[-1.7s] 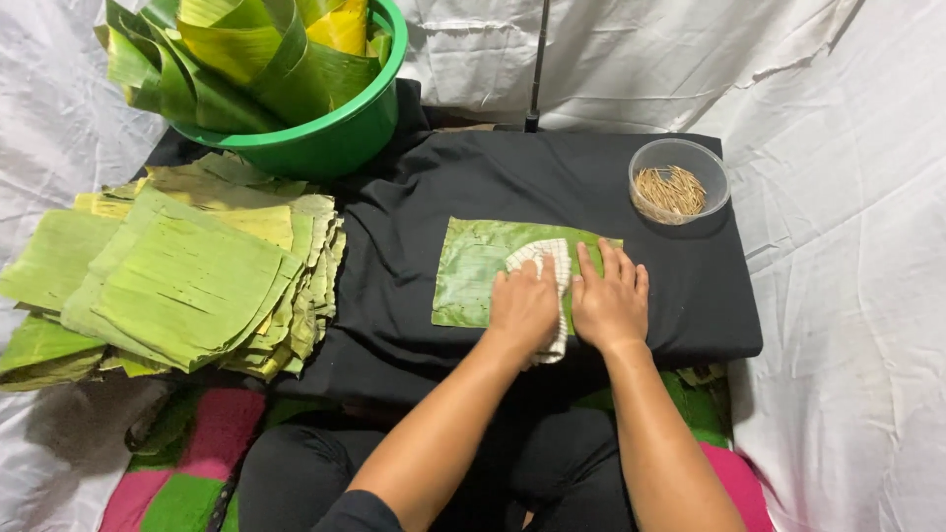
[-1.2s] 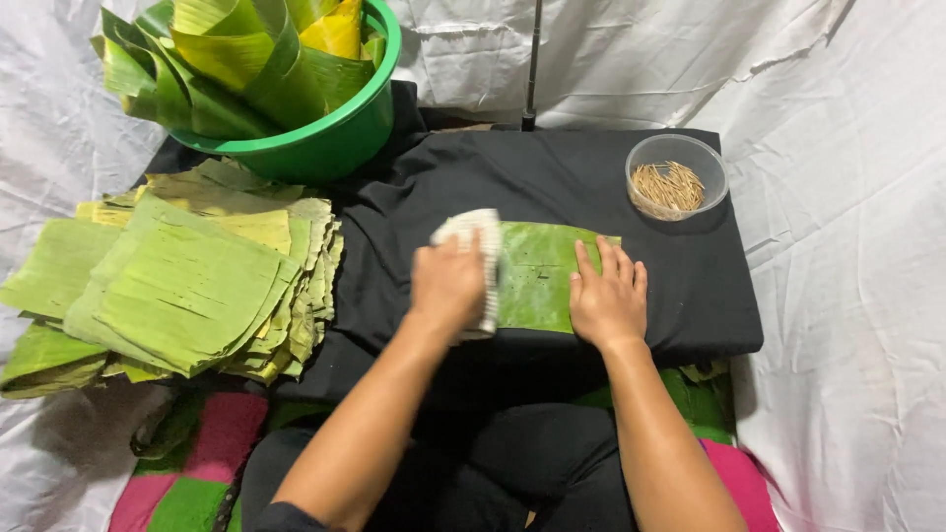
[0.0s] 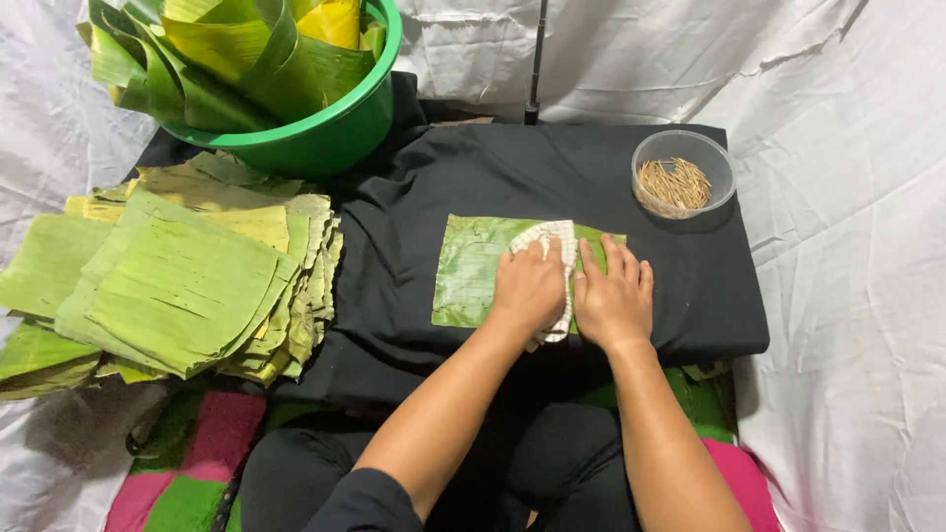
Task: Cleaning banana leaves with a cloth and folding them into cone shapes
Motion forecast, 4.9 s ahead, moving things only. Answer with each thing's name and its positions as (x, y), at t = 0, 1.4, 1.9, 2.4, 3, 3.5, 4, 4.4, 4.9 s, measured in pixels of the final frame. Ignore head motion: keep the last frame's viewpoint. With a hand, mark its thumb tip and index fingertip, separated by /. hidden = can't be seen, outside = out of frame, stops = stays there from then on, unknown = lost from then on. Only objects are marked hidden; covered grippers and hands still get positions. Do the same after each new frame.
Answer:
white checkered cloth: (551, 272) (445, 264) (508, 275) (585, 275) (480, 265) (611, 279) (478, 247) (591, 254) (488, 261)
left hand: (561, 267)/(552, 240) (451, 259)/(446, 234) (467, 279)/(467, 247) (461, 278)/(464, 249) (464, 278)/(462, 260) (463, 280)/(465, 251) (462, 276)/(464, 254) (465, 279)/(468, 249) (469, 279)/(468, 255)
right hand: (581, 276)/(584, 247) (573, 275)/(573, 251) (486, 291)/(487, 256) (571, 279)/(575, 256) (465, 280)/(466, 237) (606, 281)/(602, 259) (466, 255)/(463, 231) (585, 249)/(582, 229) (475, 268)/(479, 233)

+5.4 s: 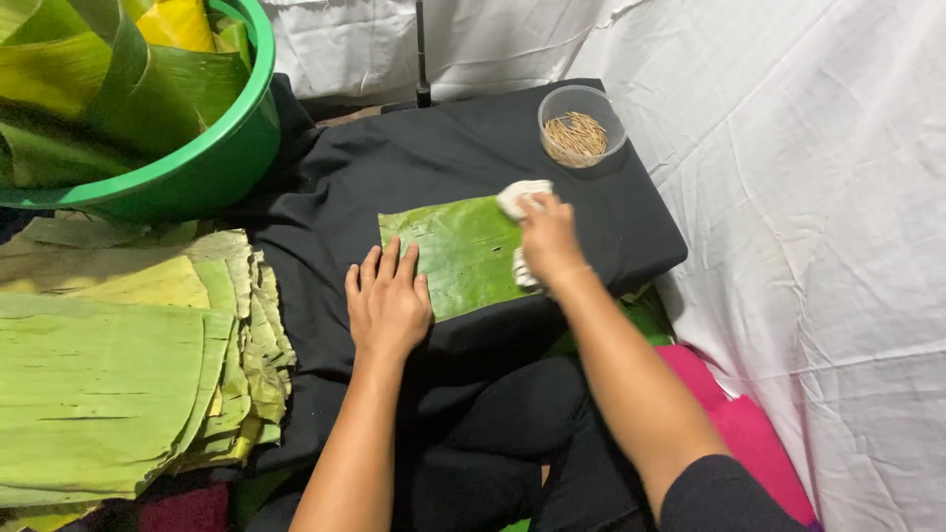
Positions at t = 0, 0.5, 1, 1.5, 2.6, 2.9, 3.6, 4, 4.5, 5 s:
white checkered cloth: (529, 225) (437, 268) (564, 238) (445, 275) (504, 240) (557, 231) (519, 229) (465, 217) (508, 224) (434, 285)
right hand: (524, 223)/(516, 204) (427, 269)/(417, 247) (558, 237)/(553, 217) (438, 276)/(424, 249) (497, 241)/(485, 225) (560, 221)/(551, 204) (515, 227)/(505, 213) (469, 207)/(457, 202) (508, 218)/(491, 203) (413, 293)/(407, 259)

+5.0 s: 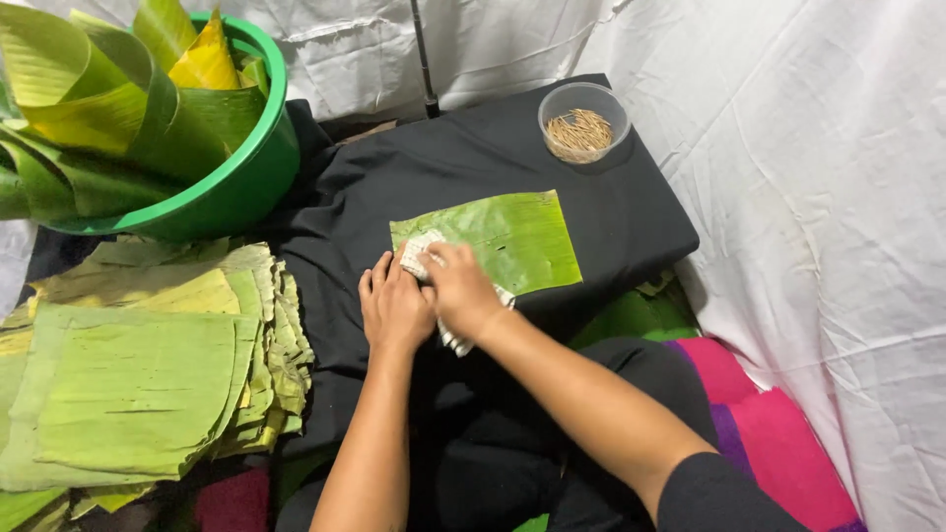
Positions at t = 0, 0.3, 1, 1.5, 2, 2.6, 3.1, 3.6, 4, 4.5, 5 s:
white checkered cloth: (438, 281) (529, 255) (633, 218) stops
glossy green banana leaf piece: (488, 250) (482, 254) (480, 254) (483, 254) (519, 206) (505, 254) (498, 251) (500, 250) (495, 246) (492, 292) (506, 287)
left hand: (425, 284)/(413, 258) (426, 280)/(415, 256) (420, 281)/(408, 256) (422, 281)/(410, 256) (432, 265)/(423, 245) (425, 242)/(420, 245) (426, 262)/(407, 248) (426, 261)/(428, 254) (421, 259)/(424, 253) (473, 240)/(470, 242) (452, 264)/(454, 246)
right hand: (426, 291)/(419, 259) (525, 253)/(505, 237) (563, 286)/(561, 257) (572, 282)/(568, 275) (586, 146)/(586, 146) (567, 187)/(576, 176) (559, 225)/(568, 199) (555, 218)/(566, 205) (563, 228)/(570, 212) (504, 282)/(494, 293) (529, 232)/(504, 255)

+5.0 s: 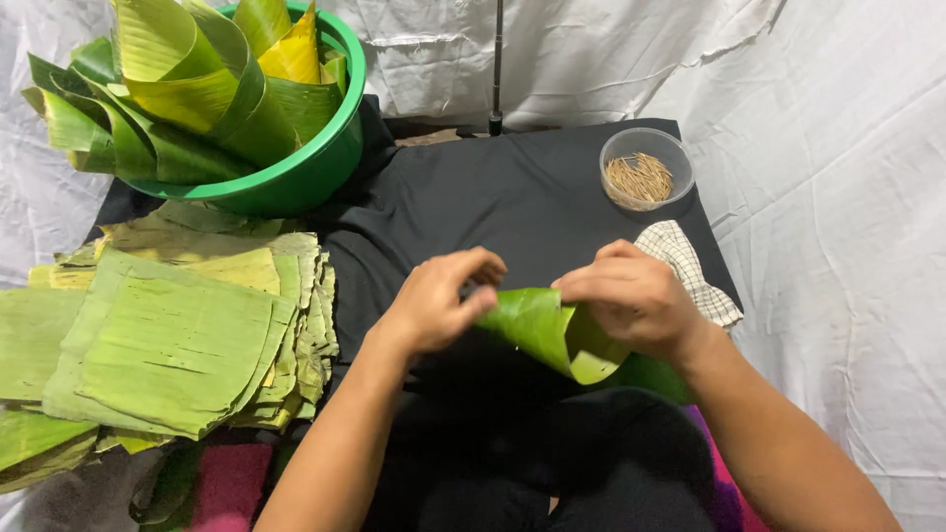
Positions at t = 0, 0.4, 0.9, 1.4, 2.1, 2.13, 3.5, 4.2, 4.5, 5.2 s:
glossy green banana leaf piece: (550, 331) (555, 333) (546, 317) (549, 305) (553, 285) (549, 281) (566, 279) (565, 207) (566, 146) (582, 114)
left hand: (499, 295)/(503, 275) (497, 399)/(537, 354) (496, 372)/(530, 351) (499, 357)/(540, 335) (527, 363)/(547, 329) (527, 362)/(548, 328) (532, 358)/(557, 321) (536, 275)/(565, 257) (545, 199)/(568, 196) (564, 157)/(579, 143)
right hand: (585, 282)/(556, 300) (582, 273)/(555, 290) (663, 251)/(647, 231) (595, 304)/(587, 305) (585, 297)/(606, 240) (578, 308)/(606, 247) (560, 336)/(622, 253) (554, 296)/(587, 245) (583, 213)/(597, 176) (637, 165)/(638, 169)

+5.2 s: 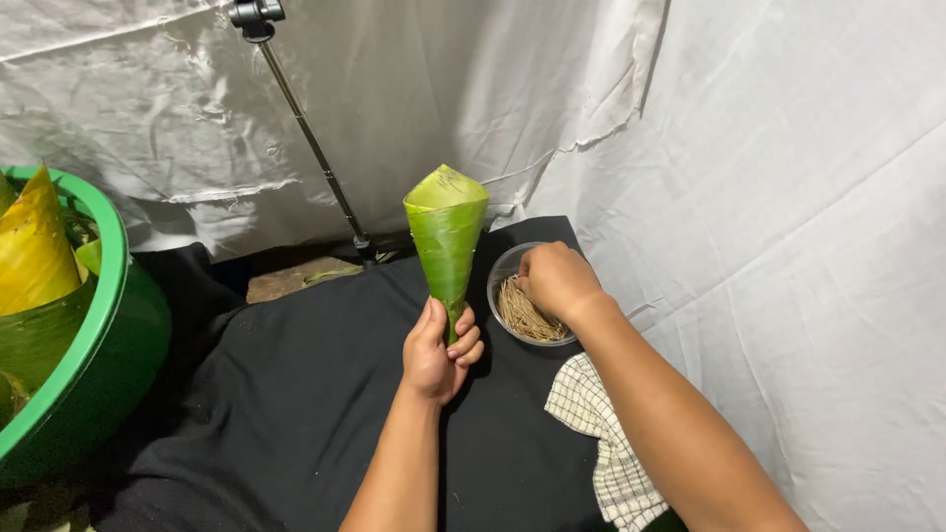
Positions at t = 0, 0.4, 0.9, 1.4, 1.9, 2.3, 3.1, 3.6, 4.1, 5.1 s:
glossy green banana leaf piece: (446, 241) (434, 239) (439, 237) (436, 233) (441, 235) (447, 235) (469, 235) (474, 233) (485, 238) (491, 239)
wooden toothpick: hidden hidden hidden hidden hidden (534, 279) (480, 313) (476, 315) (486, 321) (489, 322)
left hand: (433, 298)/(451, 272) (425, 296)/(445, 278) (429, 296)/(450, 276) (427, 295)/(447, 272) (428, 296)/(450, 273) (434, 295)/(456, 282) (446, 300)/(469, 272) (450, 301)/(478, 274) (457, 302)/(482, 275) (456, 306)/(487, 281)
right hand: (525, 283)/(528, 284) (514, 285)/(520, 287) (517, 284)/(520, 291) (535, 307)/(539, 313) (534, 298)/(541, 309) (538, 284)/(537, 284) (494, 317)/(490, 317) (489, 318)/(484, 315) (501, 319)/(492, 317) (499, 324)/(496, 323)

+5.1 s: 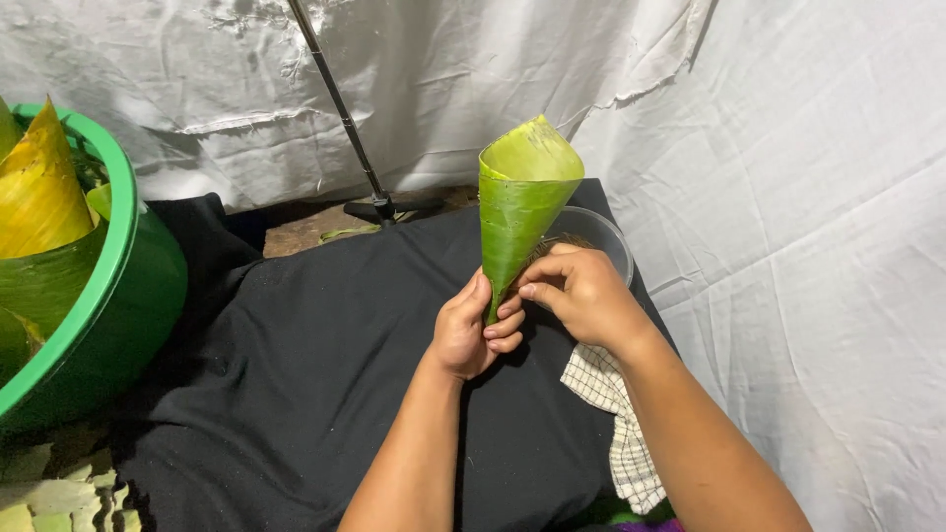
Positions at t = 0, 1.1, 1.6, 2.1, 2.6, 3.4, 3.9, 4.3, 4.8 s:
glossy green banana leaf piece: (522, 202) (518, 200) (513, 197) (514, 191) (515, 234) (143, 505) outside outside outside
wooden toothpick: (514, 290) (513, 290) (514, 291) (486, 296) hidden hidden hidden hidden hidden
left hand: (481, 271)/(513, 247) (480, 274)/(509, 246) (477, 274)/(511, 264) (481, 274)/(512, 274) (505, 343)/(511, 277) outside outside outside outside
right hand: (525, 292)/(521, 290) (531, 290)/(526, 287) (528, 289)/(529, 280) (508, 290)/(535, 276) (506, 334)/(525, 276) outside/(222, 507) outside/(44, 489) outside outside

